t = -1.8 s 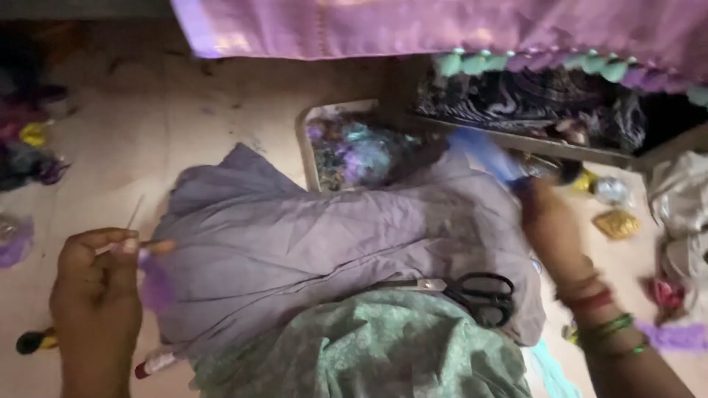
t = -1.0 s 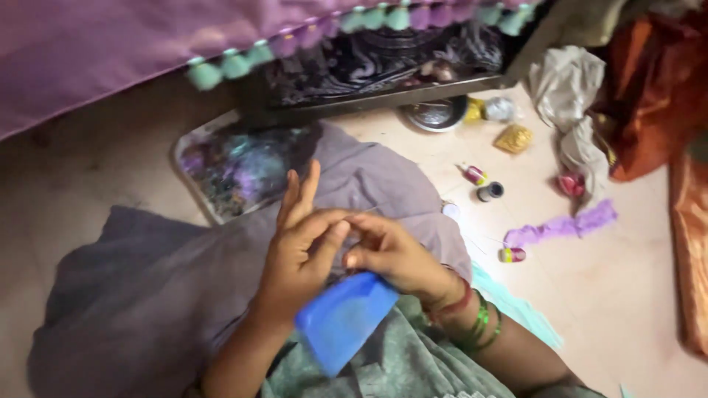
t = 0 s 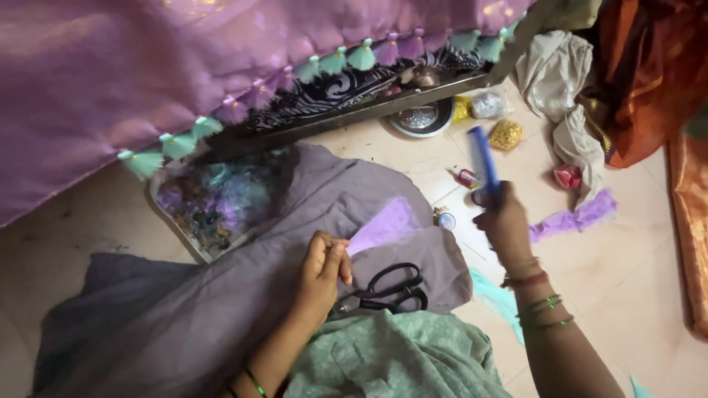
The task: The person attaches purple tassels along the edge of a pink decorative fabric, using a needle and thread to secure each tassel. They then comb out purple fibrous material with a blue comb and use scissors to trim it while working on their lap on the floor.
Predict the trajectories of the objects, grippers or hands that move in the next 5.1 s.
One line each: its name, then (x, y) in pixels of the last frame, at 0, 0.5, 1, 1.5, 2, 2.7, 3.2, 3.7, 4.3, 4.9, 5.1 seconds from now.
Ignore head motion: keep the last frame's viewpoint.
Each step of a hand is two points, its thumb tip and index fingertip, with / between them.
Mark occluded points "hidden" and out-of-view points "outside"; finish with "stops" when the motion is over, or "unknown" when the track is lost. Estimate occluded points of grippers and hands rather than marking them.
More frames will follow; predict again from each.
blue plastic comb: (486, 171) (407, 200) (406, 191) (447, 199) (388, 199) (379, 213) (440, 173) (456, 173) (252, 357) (271, 328) (271, 328)
purple tassel thread bundle with needle: (382, 226) (380, 225) (370, 216) (370, 222) (365, 227) (355, 237) (340, 239) (252, 272) (270, 264) (305, 247) (249, 291)
left hand: (342, 244)/(346, 247) (356, 248)/(360, 250) (343, 250)/(346, 252) (335, 251)/(339, 254) (335, 256)/(339, 259) (323, 263)/(328, 264) (297, 268)/(303, 268) (190, 280)/(198, 276) (255, 330)/(248, 302) (274, 309)/(247, 268) (311, 309)/(273, 239)
right hand: (473, 212)/(481, 194) (427, 222)/(433, 207) (421, 211)/(431, 210) (442, 206)/(438, 219) (423, 229)/(423, 212) (420, 230)/(422, 218) (447, 213)/(452, 209) (477, 204)/(477, 199) (263, 328)/(250, 322) (354, 170)/(347, 176) (244, 308)/(240, 294)

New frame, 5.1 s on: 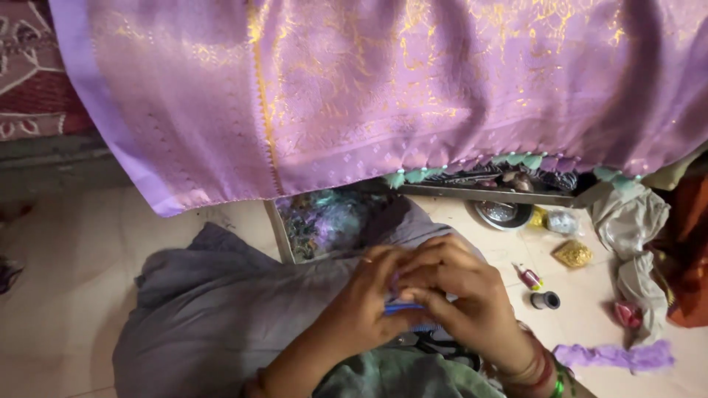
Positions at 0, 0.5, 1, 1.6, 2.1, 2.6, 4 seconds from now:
purple tassel thread bundle with needle: (396, 283) (514, 232) (387, 235) hidden hidden (376, 239) hidden
left hand: (427, 316)/(414, 253) (370, 265)/(357, 234) (384, 200)/(390, 197) (381, 212)/(386, 197) (386, 211)/(394, 202) (381, 201)/(400, 209) (358, 213)/(369, 191)
right hand: (406, 291)/(403, 281) (561, 210)/(560, 189) (414, 213)/(406, 211) (411, 221)/(403, 215) (439, 200)/(451, 184) (427, 184)/(441, 181) unknown

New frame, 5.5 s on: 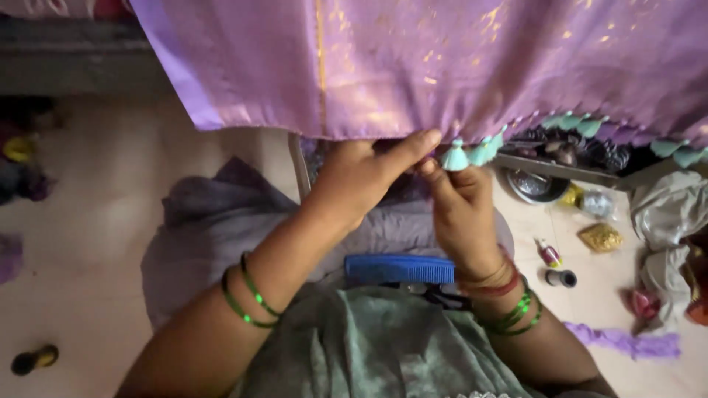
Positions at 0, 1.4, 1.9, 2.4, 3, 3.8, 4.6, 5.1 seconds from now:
blue plastic comb: (403, 270) (497, 170) (489, 171) (473, 176) (385, 270) (376, 265) stops
purple tassel thread bundle with needle: (423, 166) (399, 188) (383, 187) (389, 188) (405, 172) (407, 147) (398, 197) (408, 153)
pink and gold fabric with tassels: (426, 64) (450, 22) (453, 14) (444, 20) (442, 19) (452, 15) (447, 7) (448, 6)
left hand: (431, 138)/(431, 129) (411, 134)/(418, 158) (411, 134)/(413, 162) (406, 142)/(400, 167) (410, 162)/(419, 168) (411, 149)/(409, 142) (389, 145)/(398, 167) (406, 165)/(404, 157)
right hand: (430, 164)/(422, 151) (508, 197)/(477, 191) (514, 186)/(489, 168) (509, 181)/(473, 161) (431, 246)/(422, 212) (415, 156)/(409, 129) (425, 164)/(400, 178) (427, 133)/(408, 128)

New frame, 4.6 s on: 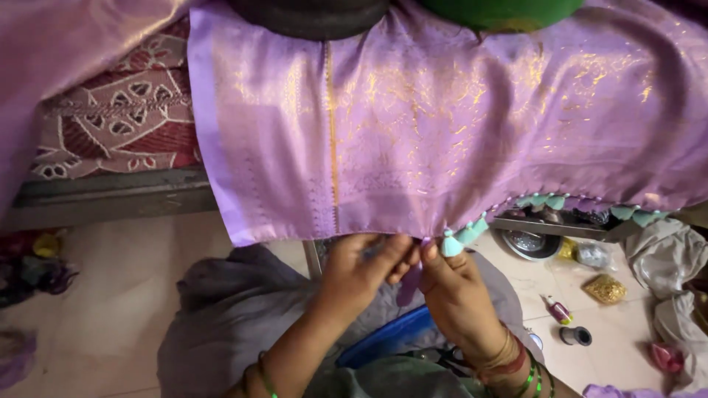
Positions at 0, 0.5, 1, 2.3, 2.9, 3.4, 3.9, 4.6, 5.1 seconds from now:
purple tassel thread bundle with needle: (412, 279) (416, 237) (416, 253) (408, 249) (404, 298) (423, 259) (407, 266) (398, 269) (391, 271)
left hand: (401, 237)/(410, 253) (416, 250)/(414, 242) (419, 232)/(428, 236) (395, 225)/(406, 226) (419, 247)/(429, 252) (415, 239)/(430, 245) (418, 250)/(421, 250) (385, 235)/(387, 225) (399, 243)/(402, 237)
right hand: (432, 247)/(412, 259) (431, 219)/(414, 214) (427, 255)/(428, 248) outside (428, 312)/(422, 266) (436, 304)/(431, 286) (449, 235)/(431, 224) (399, 206)/(391, 201) (430, 243)/(424, 229)

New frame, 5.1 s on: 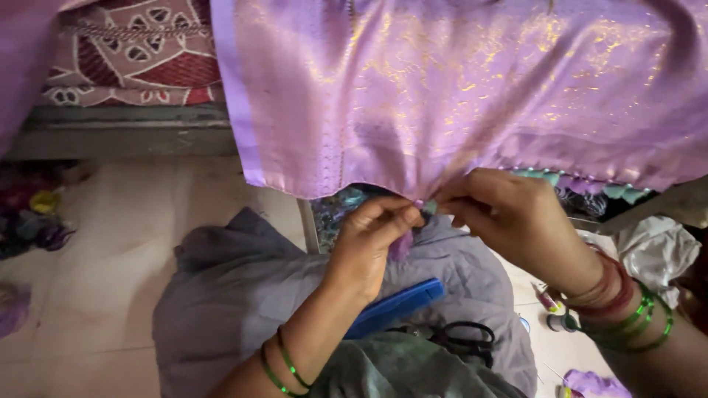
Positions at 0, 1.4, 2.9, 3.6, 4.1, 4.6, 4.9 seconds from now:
purple tassel thread bundle with needle: (402, 241) (419, 218) (437, 214) (449, 214) (449, 214) (455, 217) (472, 212)
left hand: (411, 214)/(414, 208) (411, 213)/(410, 208) (413, 210)/(405, 204) (433, 215)/(431, 207) (419, 213)/(418, 209) (427, 220)/(428, 214) (423, 238)/(433, 226)
right hand: (446, 211)/(441, 197) (470, 237)/(438, 220) (433, 205)/(431, 204) (446, 214)/(445, 204) (440, 211)/(438, 192) (452, 217)/(446, 203) (464, 192)/(462, 184)

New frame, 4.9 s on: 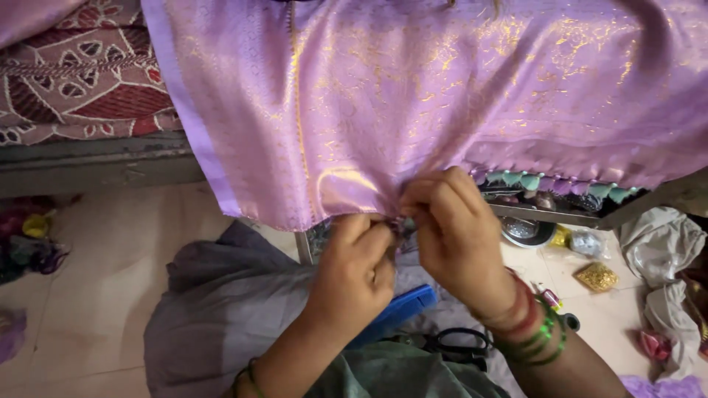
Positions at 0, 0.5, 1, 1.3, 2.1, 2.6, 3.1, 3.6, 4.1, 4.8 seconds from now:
purple tassel thread bundle with needle: (399, 233) (396, 232) (396, 232) (393, 230) (404, 236) (384, 243) (406, 239) (412, 234) (391, 246) (399, 263)
left hand: (385, 250)/(393, 238) (402, 248)/(401, 232) (382, 227)/(377, 218) (375, 208)/(369, 212) (394, 228)/(390, 218) (379, 227)/(371, 223) (397, 234)/(391, 229) (394, 231)/(391, 223) (365, 217)/(365, 203) (398, 221)/(396, 215)
right hand: (419, 201)/(414, 193) (413, 225)/(415, 218) (423, 218)/(417, 207) (432, 225)/(403, 215) (420, 215)/(410, 200) (399, 229)/(385, 209) (416, 231)/(412, 220) (433, 230)/(437, 227) (424, 226)/(428, 224) (425, 208)/(433, 211)

